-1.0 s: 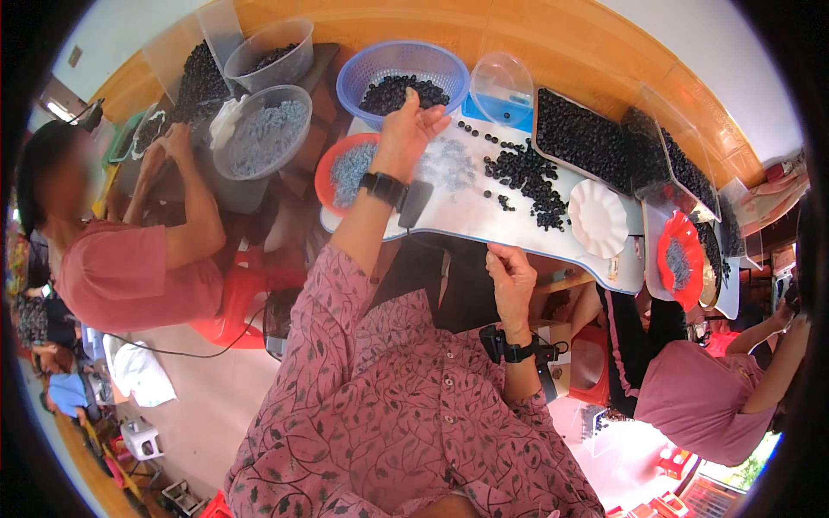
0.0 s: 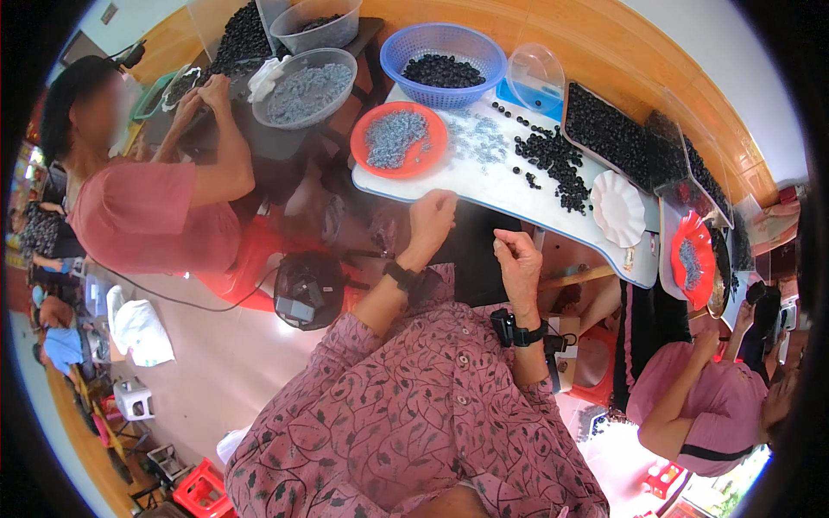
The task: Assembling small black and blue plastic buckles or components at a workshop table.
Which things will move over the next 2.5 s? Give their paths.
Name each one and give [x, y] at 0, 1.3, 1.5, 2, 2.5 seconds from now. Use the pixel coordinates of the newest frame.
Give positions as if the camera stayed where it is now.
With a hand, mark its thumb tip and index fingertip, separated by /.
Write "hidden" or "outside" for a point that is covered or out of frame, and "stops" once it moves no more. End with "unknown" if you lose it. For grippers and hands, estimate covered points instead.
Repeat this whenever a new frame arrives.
left hand: [456, 197]/[457, 200] [454, 181]/[445, 181] [452, 181]/[443, 183] [477, 191]/[485, 200] [487, 205]/[489, 214]
right hand: [499, 241]/[498, 231] [492, 234]/[491, 226] [492, 234]/[491, 225] [499, 212]/[499, 202] [496, 211]/[500, 205]

